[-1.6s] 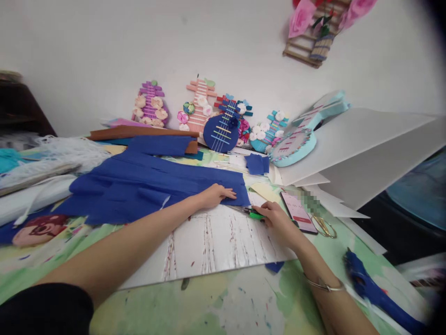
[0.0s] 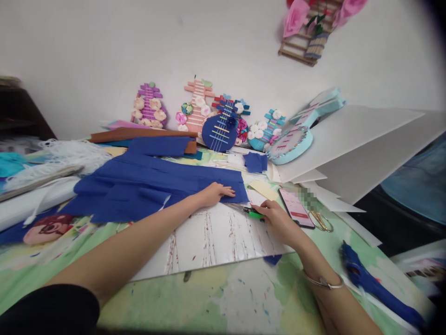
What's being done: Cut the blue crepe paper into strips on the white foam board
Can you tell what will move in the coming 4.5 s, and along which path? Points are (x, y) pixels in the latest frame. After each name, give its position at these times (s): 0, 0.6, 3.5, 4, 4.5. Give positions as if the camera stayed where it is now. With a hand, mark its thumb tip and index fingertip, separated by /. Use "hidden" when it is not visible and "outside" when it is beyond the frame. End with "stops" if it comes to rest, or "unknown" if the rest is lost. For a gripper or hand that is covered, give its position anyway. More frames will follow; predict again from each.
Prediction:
large blue crepe paper sheet: (152, 185) (152, 185) hidden hidden (166, 200)
green-handled scissors: (251, 212) (249, 211) hidden hidden (265, 190)

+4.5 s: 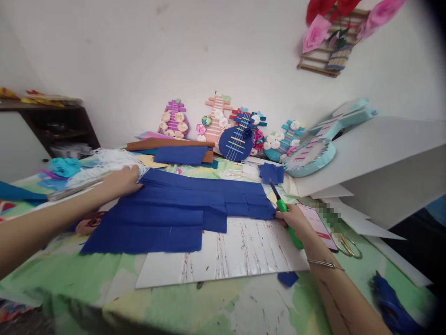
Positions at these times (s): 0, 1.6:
large blue crepe paper sheet: (185, 207) (176, 205)
left hand: (145, 180)/(141, 176) (235, 235)/(239, 225)
right hand: (276, 216)/(275, 213) (267, 210)/(272, 212)

